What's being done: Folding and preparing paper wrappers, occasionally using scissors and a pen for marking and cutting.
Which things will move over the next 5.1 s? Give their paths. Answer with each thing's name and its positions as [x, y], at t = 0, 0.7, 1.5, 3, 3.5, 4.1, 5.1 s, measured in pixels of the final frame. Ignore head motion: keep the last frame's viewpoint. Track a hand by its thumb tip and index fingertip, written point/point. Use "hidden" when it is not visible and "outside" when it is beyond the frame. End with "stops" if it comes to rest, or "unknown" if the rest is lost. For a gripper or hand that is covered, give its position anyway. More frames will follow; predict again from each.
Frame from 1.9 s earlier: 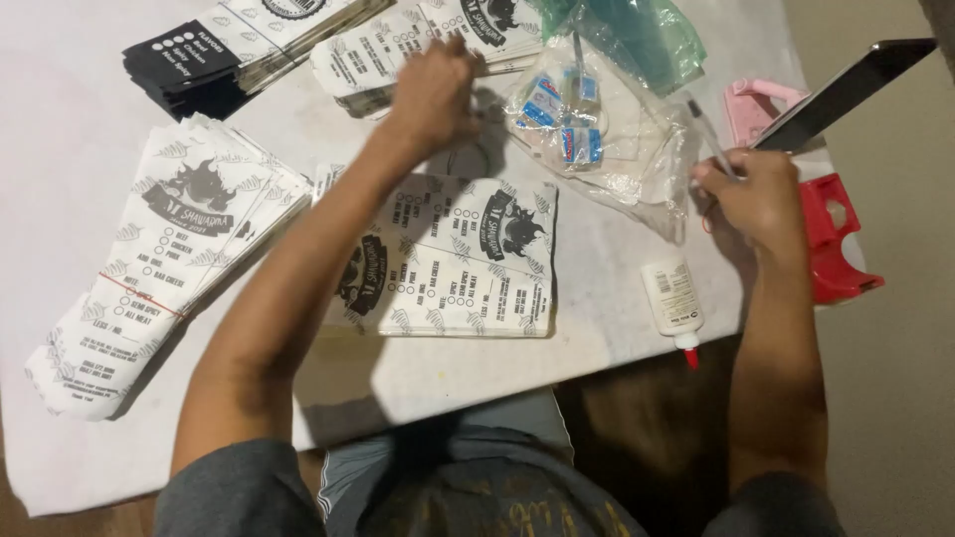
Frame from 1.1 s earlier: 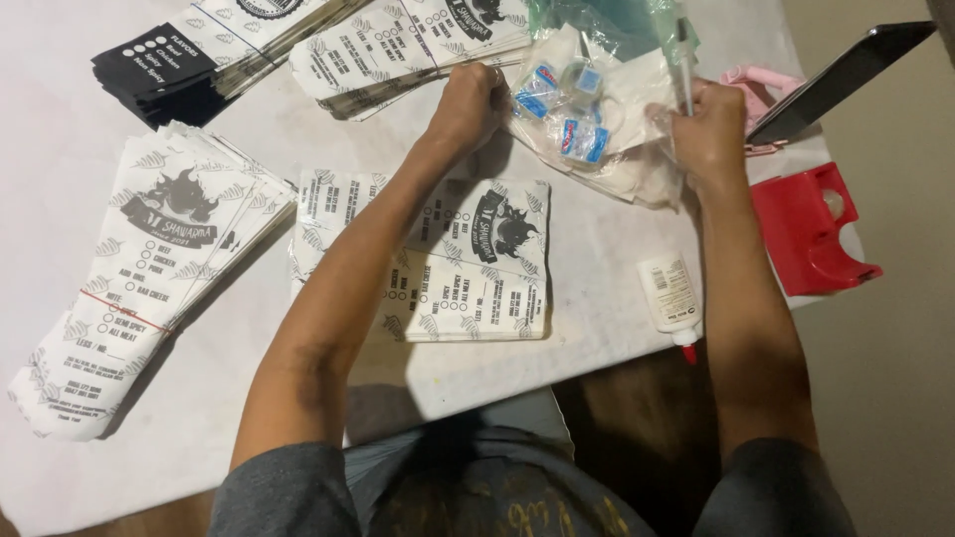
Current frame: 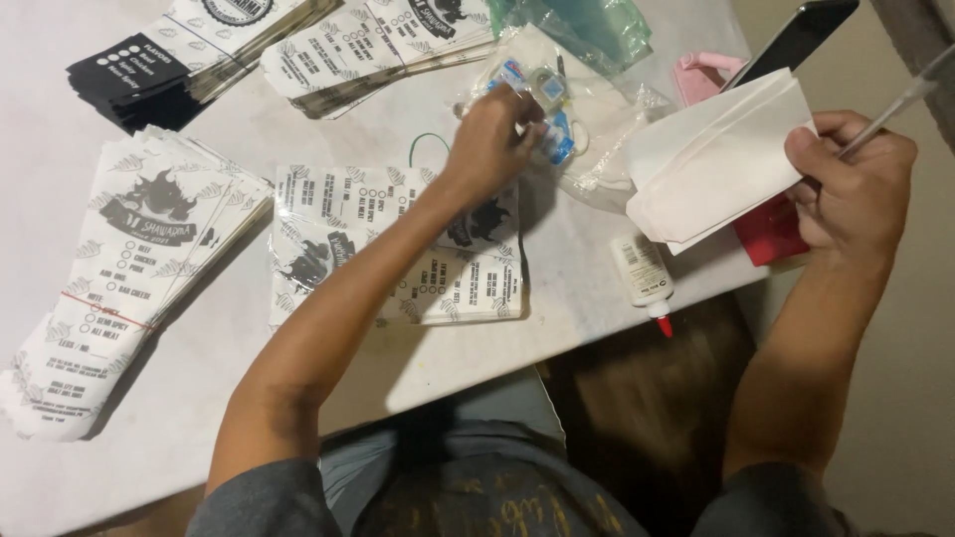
clear ballpoint pen: [892, 107] [842, 161] [717, 112] hidden hidden [779, 35] [647, 112]
clear plastic bag of tape rolls and papers: [575, 119] [566, 118] [557, 110] hidden [642, 81] [663, 115] [647, 133]
folded white papers: [722, 158] [739, 179] [661, 142] hidden hidden hidden hidden
left hand: [533, 127]/[537, 125] [628, 207]/[659, 181] [624, 187]/[622, 188] unknown
right hand: [789, 131]/[795, 134] [784, 200]/[799, 182] [655, 157]/[661, 150] unknown

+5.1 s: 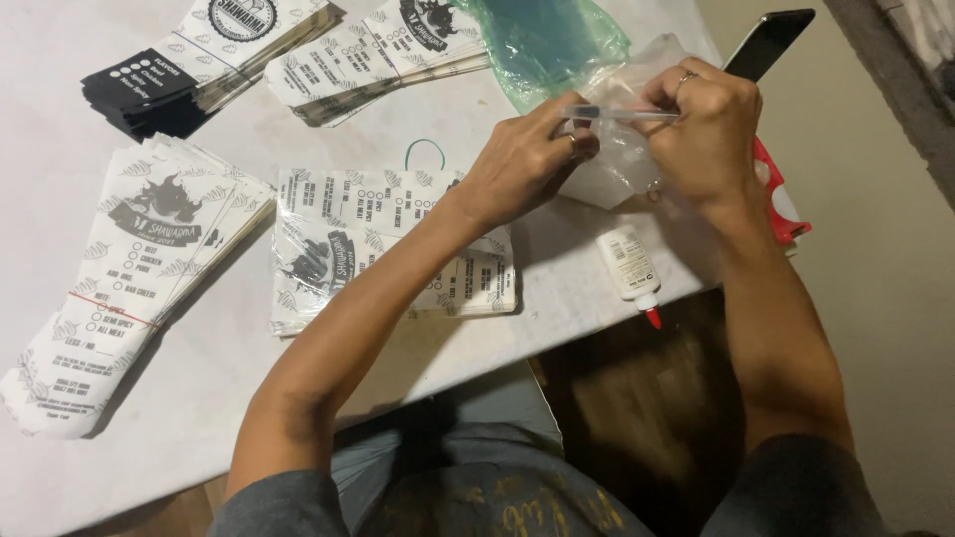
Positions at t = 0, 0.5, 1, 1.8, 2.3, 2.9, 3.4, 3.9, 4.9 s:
clear ballpoint pen: [624, 115] [688, 177] [685, 254] [613, 349] [608, 322] [580, 289] [531, 343] [523, 327] [540, 271]
clear plastic bag of tape rolls and papers: [624, 134] [639, 160] [613, 197] [581, 229] [566, 240] [546, 225] [533, 227] [538, 218] [533, 218]
left hand: [589, 141]/[585, 145] [573, 181]/[581, 183] [593, 206]/[592, 194] [542, 276]/[522, 285] [520, 287]/[503, 294] [472, 266]/[463, 279] [455, 234]/[477, 237] [464, 258]/[490, 216] [458, 255]/[466, 220]
right hand: [627, 102]/[649, 106] [681, 141]/[677, 137] [643, 230]/[642, 217] [577, 314]/[591, 286] [574, 295]/[573, 280] [587, 245]/[592, 247] [540, 286]/[540, 286] [527, 297]/[533, 281] [557, 235]/[559, 220]

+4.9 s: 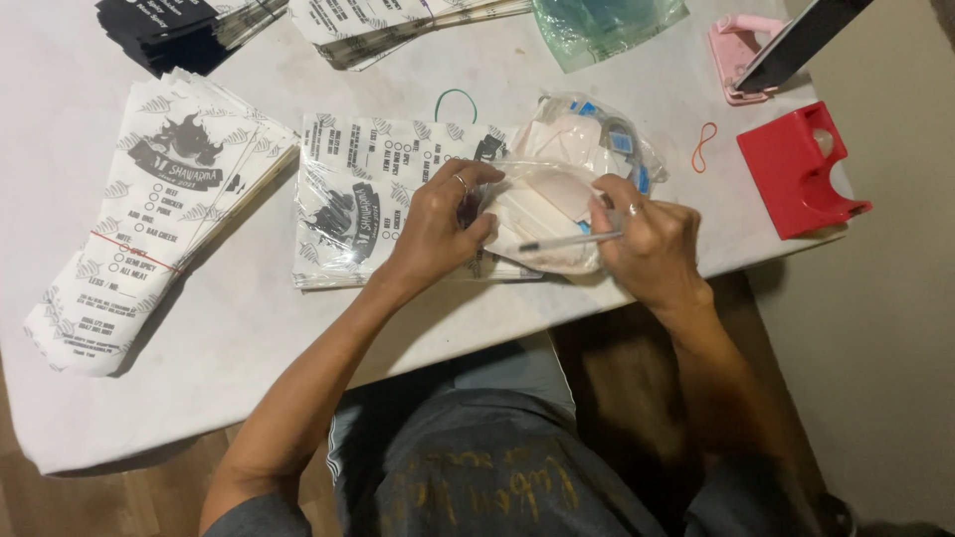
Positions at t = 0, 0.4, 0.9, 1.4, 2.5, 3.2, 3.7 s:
clear ballpoint pen: [573, 240] [565, 238] [542, 229] [606, 193] [541, 266] [561, 237] [582, 209]
left hand: [487, 218]/[498, 181] [493, 238]/[502, 184] [491, 237]/[503, 183] [522, 195]/[524, 191] [513, 208]/[510, 189] [500, 185]/[506, 192] [514, 164]/[520, 163]
right hand: [594, 202]/[599, 186] [593, 205]/[584, 199] [552, 227]/[569, 214] [584, 197]/[571, 190] [541, 277]/[556, 236] [561, 250]/[571, 214] [564, 218]/[574, 196]

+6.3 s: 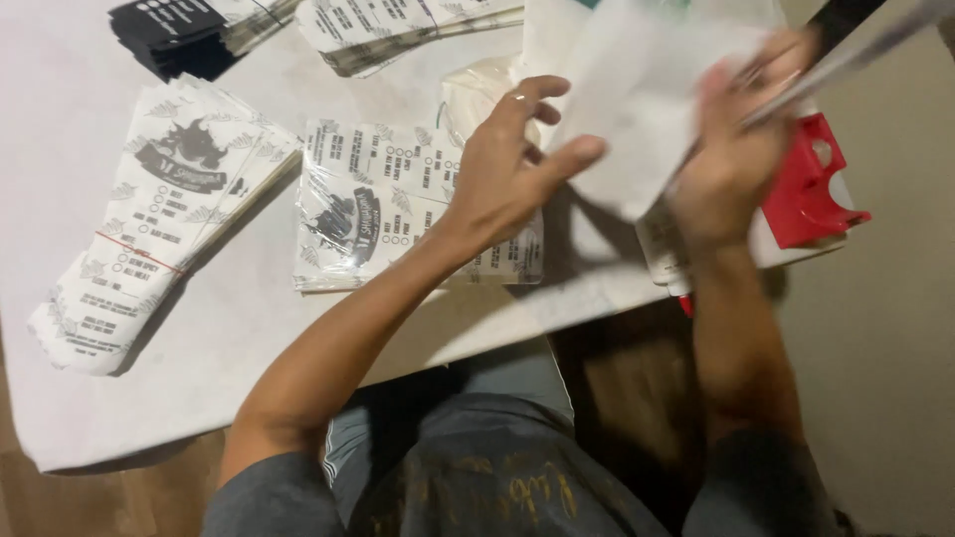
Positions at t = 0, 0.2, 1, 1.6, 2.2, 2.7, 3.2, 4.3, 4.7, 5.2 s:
clear ballpoint pen: [843, 63] [502, 342] [553, 255] [585, 199] stops
large white paper sheet with red lines: [649, 104] [502, 172] [461, 204] [466, 185] [347, 188] [372, 217] [396, 212] [433, 210] [459, 196] [478, 265]
folded white papers: [549, 45] [549, 45] [549, 45] [549, 45] [549, 45] [549, 45] [549, 45] [567, 156] [538, 230] [497, 292]
red rubber band: hidden [606, 109] [606, 109] [606, 109] [606, 109] [667, 116] [708, 142] stops
left hand: [593, 149]/[562, 92] [517, 200]/[490, 164] [414, 195]/[445, 238] [330, 195]/[341, 216] [276, 208]/[254, 261] [307, 210]/[271, 263] [349, 212]/[309, 254] [371, 188]/[373, 189] [439, 213]/[448, 174] [466, 273]/[467, 232]
right hand: [721, 75]/[726, 73] [502, 276]/[494, 278] [527, 223]/[568, 144] [579, 212]/[623, 179] [613, 143]/[628, 92] [666, 117]/[668, 103] [693, 138]/[711, 104] [603, 157]/[615, 96] [548, 222]/[550, 165] [481, 294]/[507, 204]

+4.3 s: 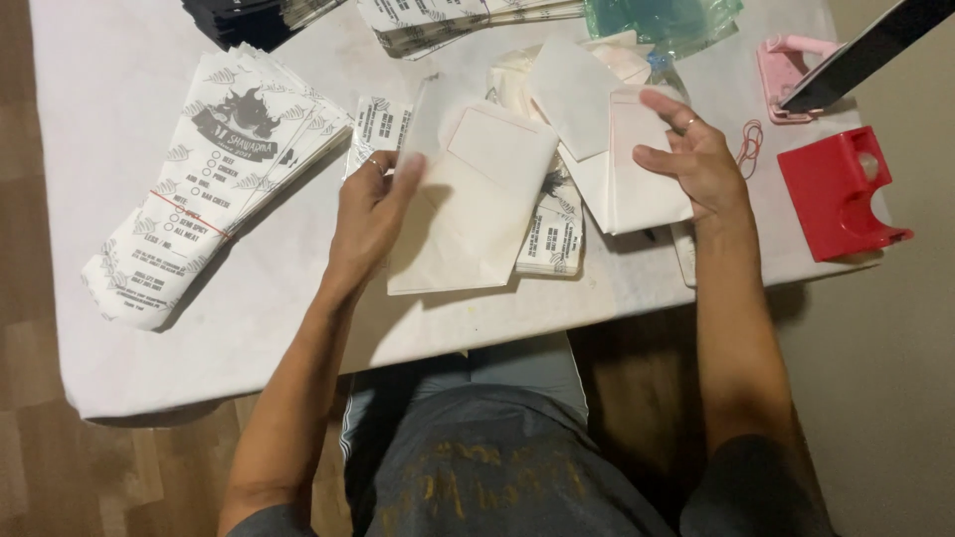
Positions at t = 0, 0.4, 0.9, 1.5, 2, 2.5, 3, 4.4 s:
large white paper sheet with red lines: [470, 194] [501, 180] [516, 250] [543, 306] [621, 292] [633, 310] [616, 300] [578, 296]
folded white papers: [619, 146] [603, 213] [561, 271] [604, 318] [705, 293] [721, 297] [748, 280] [572, 328]
left hand: [413, 166]/[412, 169] [482, 195]/[493, 158] [499, 258]/[505, 217] [548, 305]/[537, 249] [652, 392]/[604, 303] [688, 374]/[690, 275] [685, 374]/[653, 283] [630, 308]/[651, 273]
right hand: [643, 154]/[660, 93] [587, 213]/[594, 156] [519, 279]/[555, 190] [513, 355]/[530, 279] [602, 271]/[614, 266] [674, 244]/[611, 224] [715, 329]/[611, 213] [461, 306]/[459, 250]

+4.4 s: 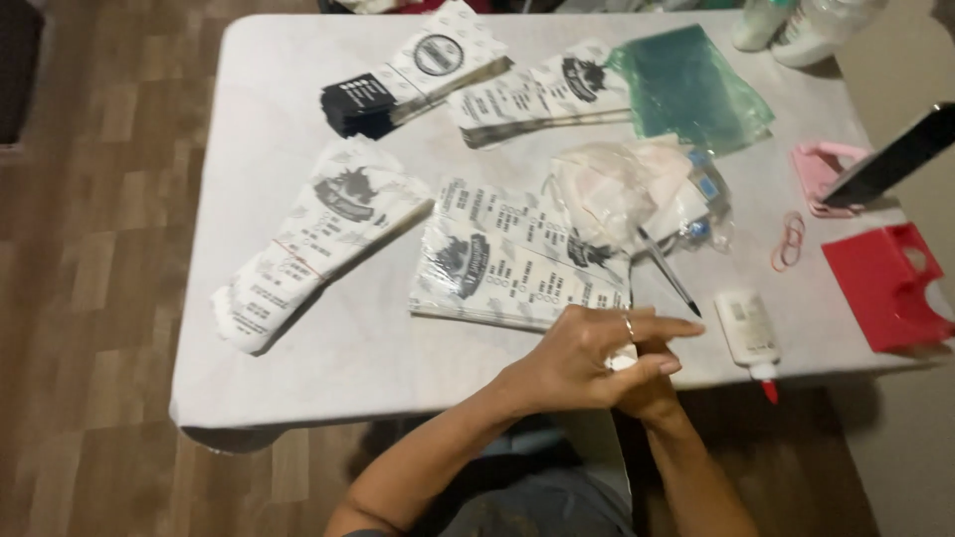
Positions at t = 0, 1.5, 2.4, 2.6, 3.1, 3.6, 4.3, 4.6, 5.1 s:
clear ballpoint pen: [668, 270] [668, 270] [668, 270] [668, 270] [668, 270] [668, 270] [667, 278] [663, 263] [731, 232]
large white paper sheet with red lines: [622, 355] [659, 416] outside outside [808, 471] [696, 400] [466, 294] [458, 282] [472, 287]
folded white papers: [622, 355] [659, 416] outside outside [808, 471] [696, 400] [466, 294] [458, 282] [472, 287]
left hand: [672, 360]/[692, 329] [684, 381]/[676, 412] [867, 515]/[864, 511] [825, 492]/[823, 489] outside/[825, 450] [701, 444]/[709, 363] [503, 334]/[436, 257] [492, 322]/[433, 246] [501, 323]/[456, 250]
right hand: [508, 362]/[510, 310] [607, 408]/[637, 363] outside outside [736, 490]/[775, 474] [670, 458]/[693, 395] [660, 300]/[679, 276] [670, 281]/[675, 262] [726, 224]/[745, 222]

